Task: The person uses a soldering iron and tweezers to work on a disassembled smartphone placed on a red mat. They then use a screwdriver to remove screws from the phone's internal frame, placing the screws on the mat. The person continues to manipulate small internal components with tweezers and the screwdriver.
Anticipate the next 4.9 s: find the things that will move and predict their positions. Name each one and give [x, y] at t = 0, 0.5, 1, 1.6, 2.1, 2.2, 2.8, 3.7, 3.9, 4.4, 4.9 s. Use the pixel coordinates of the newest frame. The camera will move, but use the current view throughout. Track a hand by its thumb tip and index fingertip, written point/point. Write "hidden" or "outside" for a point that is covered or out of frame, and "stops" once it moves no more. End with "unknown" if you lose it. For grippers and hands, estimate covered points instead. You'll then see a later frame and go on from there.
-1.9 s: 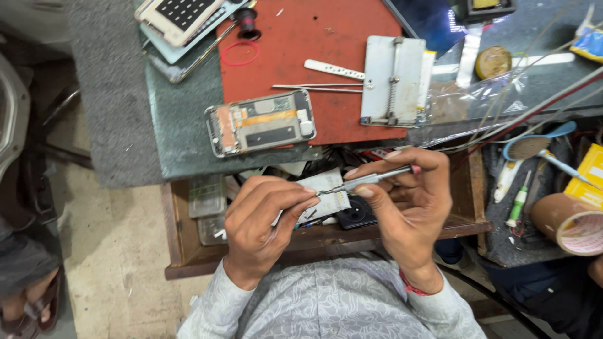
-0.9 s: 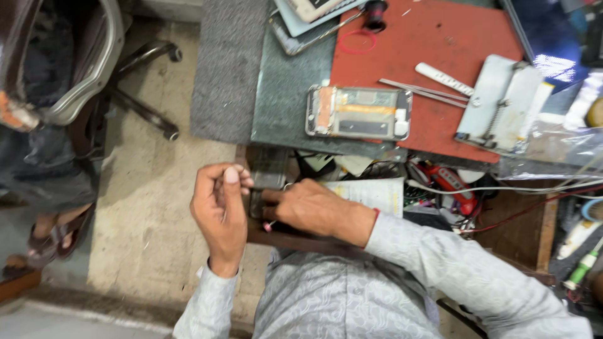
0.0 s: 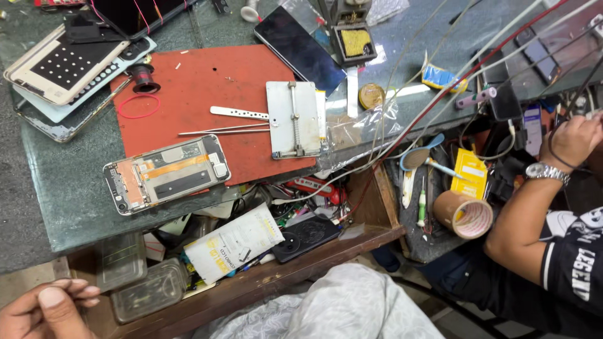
silver precision screwdriver with red cap: hidden hidden hidden [326, 231] [328, 227] [328, 217] [325, 206] [319, 214] [317, 211] [339, 209] [297, 217]
white and yellow printed packet: [234, 243] [234, 243] [234, 243] [234, 243] [230, 235] [230, 232] [228, 231] [226, 229] [226, 229] [220, 229] [216, 204]
black phone back cover: [306, 237] [306, 237] [306, 237] [299, 239] [301, 232] [301, 220] [304, 221] [299, 220] [298, 220] [296, 219] hidden
left hand: [54, 287]/[70, 289] [60, 298]/[71, 296] [62, 287]/[69, 290] [258, 270]/[249, 270] [264, 235]/[269, 245] [261, 226]/[266, 239] [257, 224]/[258, 234] [257, 221]/[259, 232] [257, 221]/[258, 233] [258, 230]/[257, 232] [230, 243]/[233, 238]

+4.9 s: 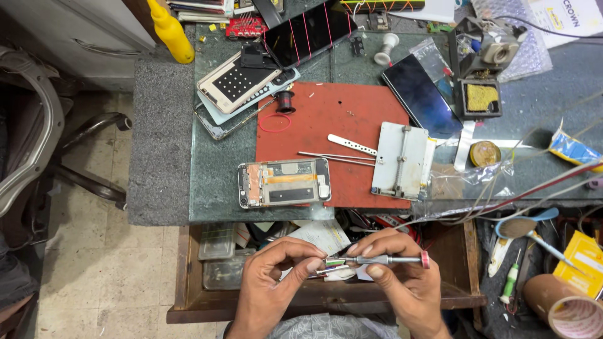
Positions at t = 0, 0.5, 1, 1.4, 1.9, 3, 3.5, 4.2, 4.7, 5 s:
silver precision screwdriver with red cap: [384, 260] [377, 250] [377, 249] [379, 250] [390, 242] [376, 237] [365, 176] [348, 169] [338, 164] [337, 164]
left hand: [317, 262]/[319, 258] [316, 253]/[318, 245] [317, 254]/[317, 246] [320, 256]/[320, 248] [310, 230]/[321, 233] [316, 235]/[320, 236] [327, 221]/[316, 187] [318, 216]/[320, 189] stops
right hand: [374, 266]/[369, 257] [362, 254]/[367, 244] [364, 252]/[371, 242] [360, 256]/[364, 246] [370, 241]/[415, 224] [357, 238]/[412, 219] [361, 179]/[381, 154] [357, 177]/[352, 143] [342, 172]/[336, 145] [347, 168]/[339, 142]

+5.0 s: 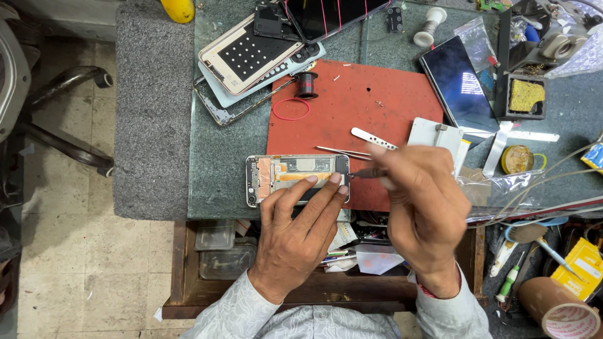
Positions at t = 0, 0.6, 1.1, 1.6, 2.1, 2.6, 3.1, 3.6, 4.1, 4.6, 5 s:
silver precision screwdriver with red cap: [371, 173] [366, 177] [501, 164] [464, 134] [453, 130] [417, 192] [413, 202] [396, 228] [404, 200] [397, 189] [380, 185]
left hand: [332, 217]/[341, 190] [332, 216]/[341, 190] [331, 217]/[343, 194] [356, 201]/[356, 191] [338, 198]/[334, 183] [351, 215]/[350, 199] [342, 217]/[342, 208] [338, 215]/[335, 203] [339, 215]/[323, 158] [332, 196]/[315, 148] [331, 196]/[314, 150]
right hand: [380, 176]/[379, 150] [381, 173]/[373, 153] [488, 160]/[551, 151] [452, 132]/[484, 128] [445, 131]/[480, 125] [420, 186]/[452, 159] [416, 197]/[454, 171] [394, 229]/[439, 222] [405, 201]/[443, 187] [394, 190]/[425, 170] [379, 184]/[404, 163]

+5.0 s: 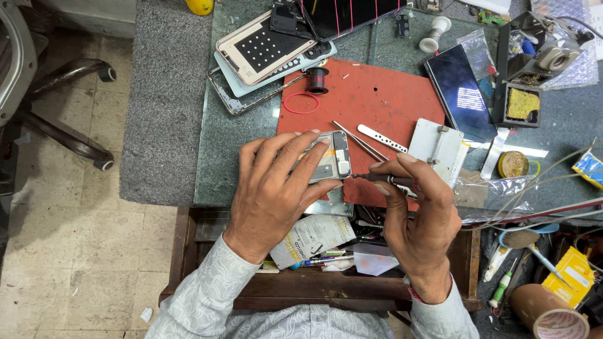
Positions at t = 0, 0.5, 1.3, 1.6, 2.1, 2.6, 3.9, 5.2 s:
silver precision screwdriver with red cap: [384, 178] [371, 175] [373, 172] [370, 174] [366, 174] [374, 168] [414, 183] [376, 181]
left hand: [336, 189]/[322, 143] [336, 189]/[322, 145] [336, 188]/[321, 146] [336, 187]/[320, 148] [336, 187]/[321, 146] [334, 186]/[319, 146] [353, 202]/[350, 192] [321, 187]/[309, 155]
right hand: [383, 179]/[409, 156] [388, 182]/[381, 154] [387, 175]/[383, 150] [383, 175]/[375, 154] [386, 182]/[374, 156] [370, 183]/[382, 151] [421, 183]/[452, 162] [369, 183]/[391, 161]

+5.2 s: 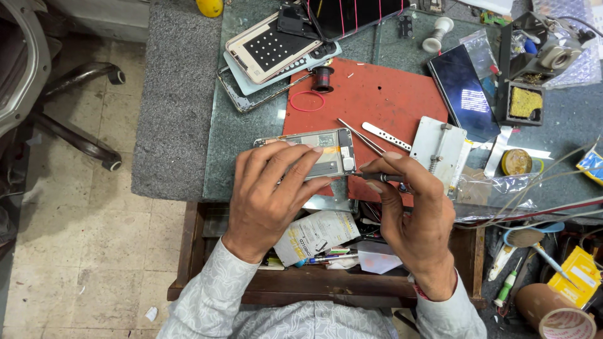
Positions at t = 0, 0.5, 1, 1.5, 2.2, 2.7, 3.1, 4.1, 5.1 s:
silver precision screwdriver with red cap: [381, 176] [368, 173] [367, 166] [367, 168] [415, 141] [437, 96] [416, 168] [420, 195] [385, 142]
left hand: [327, 182]/[315, 152] [326, 183]/[316, 159] [326, 182]/[316, 158] [325, 181]/[316, 157] [325, 182]/[317, 156] [325, 181]/[316, 157] [346, 191]/[341, 169] [349, 192]/[351, 182] [321, 173]/[314, 157]
right hand: [374, 178]/[396, 156] [382, 176]/[373, 149] [373, 169]/[371, 140] [369, 174]/[368, 148] [392, 145]/[424, 111] [428, 93]/[462, 87] [420, 166]/[451, 154] [416, 197]/[462, 194] [379, 144]/[402, 114]

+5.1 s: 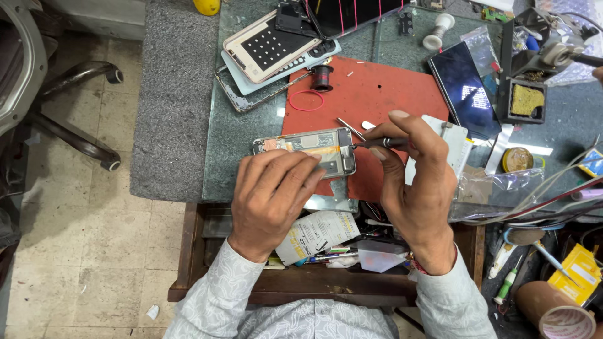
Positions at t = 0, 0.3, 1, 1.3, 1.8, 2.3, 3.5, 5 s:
silver precision screwdriver with red cap: [384, 142] [376, 137] [365, 128] [364, 129] [367, 129] [358, 132] [415, 81] [417, 97]
disassembled smartphone with orange flex cable: [304, 156] [304, 155] [303, 154] [304, 153] [304, 154] [304, 154] [307, 156] [339, 213]
left hand: [320, 173]/[313, 157] [319, 175]/[314, 161] [319, 175]/[315, 162] [317, 175]/[314, 162] [318, 175]/[315, 161] [317, 175]/[316, 161] [329, 183]/[316, 143] [324, 186]/[329, 157]
right hand: [378, 144]/[401, 114] [370, 139]/[387, 109] [371, 132]/[367, 102] [376, 133]/[368, 106] [359, 133]/[362, 108] [368, 135]/[356, 108] [416, 91]/[427, 83] [352, 209]/[367, 158]

